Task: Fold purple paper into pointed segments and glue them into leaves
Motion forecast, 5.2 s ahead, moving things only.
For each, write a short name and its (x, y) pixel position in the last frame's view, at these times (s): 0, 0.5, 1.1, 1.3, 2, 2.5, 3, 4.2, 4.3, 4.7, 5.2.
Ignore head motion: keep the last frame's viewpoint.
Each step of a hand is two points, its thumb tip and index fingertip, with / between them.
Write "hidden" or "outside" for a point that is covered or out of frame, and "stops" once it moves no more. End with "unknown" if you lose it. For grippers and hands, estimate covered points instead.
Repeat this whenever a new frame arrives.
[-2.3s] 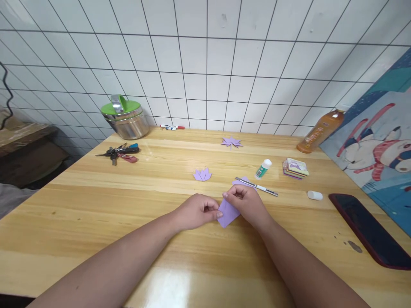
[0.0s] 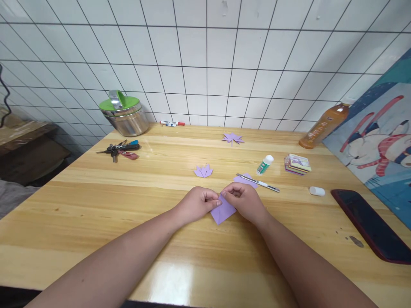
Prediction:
folded purple paper: (223, 211) (222, 210) (221, 213) (222, 214) (222, 202) (225, 193) (225, 196) (224, 196) (224, 198) (223, 199) (228, 193)
left hand: (222, 202)/(217, 210) (221, 199)/(211, 208) (222, 200)/(213, 210) (222, 202)/(215, 212) (219, 189)/(219, 196) (218, 188)/(218, 194) (216, 189)/(218, 193) (218, 190)/(220, 197) (220, 192)/(220, 197) (218, 192)/(215, 205) (215, 188)/(213, 197)
right hand: (223, 192)/(222, 196) (222, 192)/(220, 194) (221, 195)/(219, 197) (220, 194)/(218, 198) (222, 195)/(223, 195) (221, 191)/(223, 187) (226, 191)/(219, 190) (224, 189)/(223, 188) (223, 190)/(222, 190) (224, 191)/(221, 191) (231, 185)/(227, 184)

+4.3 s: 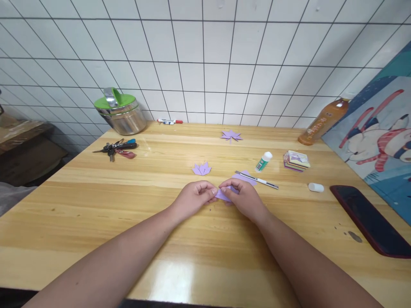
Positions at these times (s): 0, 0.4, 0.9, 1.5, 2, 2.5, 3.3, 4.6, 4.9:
folded purple paper: (223, 196) (222, 197) (226, 190) (225, 191) (226, 193) (224, 199) (229, 181) (229, 183) (227, 188)
left hand: (218, 190)/(218, 194) (216, 190)/(213, 203) (213, 186)/(212, 195) (215, 189)/(213, 199) (217, 193)/(214, 201) (215, 197)/(217, 200) (217, 191)/(217, 202) (215, 188)/(218, 198) (215, 193)/(216, 198)
right hand: (222, 188)/(220, 188) (222, 189)/(219, 189) (229, 183)/(226, 182) (222, 188)/(222, 188) (223, 188)/(224, 193) (223, 193)/(222, 195) (222, 186)/(222, 187) (223, 187)/(220, 189) (221, 193)/(220, 182)

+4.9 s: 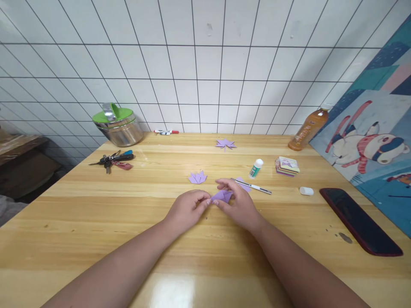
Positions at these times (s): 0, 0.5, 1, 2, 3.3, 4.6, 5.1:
folded purple paper: (222, 196) (215, 194) (218, 213) (217, 217) (212, 211) (211, 198) (216, 202)
left hand: (210, 201)/(211, 206) (213, 197)/(211, 200) (213, 208)/(210, 212) (217, 211)/(215, 215) (216, 209)/(209, 217) (216, 204)/(214, 204) (214, 206)/(208, 208)
right hand: (216, 201)/(215, 190) (215, 195)/(217, 199) (214, 199)/(215, 203) (217, 197)/(219, 202) (215, 198)/(216, 200) (224, 186)/(225, 191) (218, 196)/(217, 193)

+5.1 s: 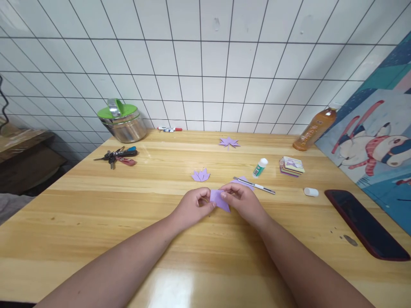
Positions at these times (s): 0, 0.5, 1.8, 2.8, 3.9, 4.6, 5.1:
folded purple paper: (219, 200) (218, 204) (218, 209) (220, 206) (221, 208) (219, 204) (216, 202)
left hand: (217, 203)/(211, 205) (217, 198)/(213, 194) (215, 199)/(216, 205) (215, 199)/(215, 206) (219, 200)/(216, 204) stops
right hand: (221, 194)/(220, 191) (220, 195)/(220, 193) (220, 198)/(219, 202) (220, 197)/(223, 200) (219, 199)/(217, 197) (224, 198)/(217, 195) (222, 202)/(213, 193)

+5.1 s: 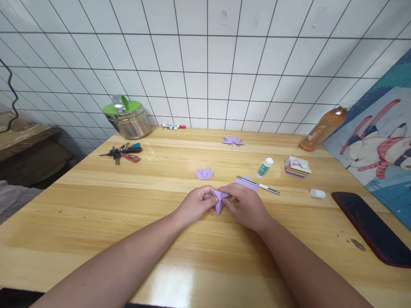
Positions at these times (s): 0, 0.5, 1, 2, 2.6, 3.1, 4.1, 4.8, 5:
folded purple paper: (220, 200) (221, 195) (223, 199) (220, 195) (218, 195) (217, 197) (216, 203) (220, 209) (220, 206)
left hand: (223, 197)/(219, 200) (216, 195)/(219, 193) (213, 196)/(221, 195) (211, 192)/(215, 186) (212, 194)/(217, 182) (215, 194)/(213, 194) (212, 186)/(215, 192) (220, 199)/(218, 203) (219, 197)/(218, 200)
right hand: (226, 201)/(216, 191) (225, 191)/(224, 197) (225, 202)/(227, 196) (223, 204)/(222, 196) (223, 207)/(217, 199) (223, 196)/(221, 195) (228, 197)/(223, 198) (223, 198)/(223, 202) (225, 191)/(222, 193)

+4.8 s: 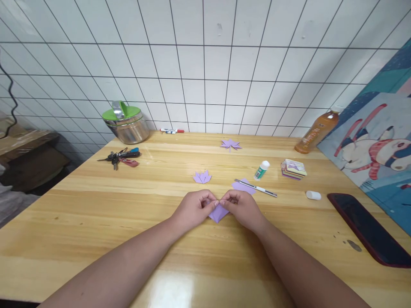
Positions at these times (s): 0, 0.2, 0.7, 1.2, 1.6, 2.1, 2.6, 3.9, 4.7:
folded purple paper: (218, 212) (218, 209) (217, 208) (214, 201) (215, 196) (218, 199) (218, 205) (220, 206) (222, 211)
left hand: (218, 202)/(216, 206) (217, 200)/(216, 203) (218, 199)/(216, 202) (216, 197)/(214, 196) (214, 193)/(212, 191) (220, 198)/(217, 200) (221, 204)/(219, 206) (219, 197)/(218, 205) (218, 202)/(219, 209)
right hand: (220, 201)/(221, 205) (223, 195)/(219, 197) (220, 200)/(219, 200) (219, 201)/(221, 206) (229, 206)/(221, 186) (218, 199)/(221, 201) (220, 202)/(218, 196) (224, 200)/(217, 196) (219, 203)/(223, 205)

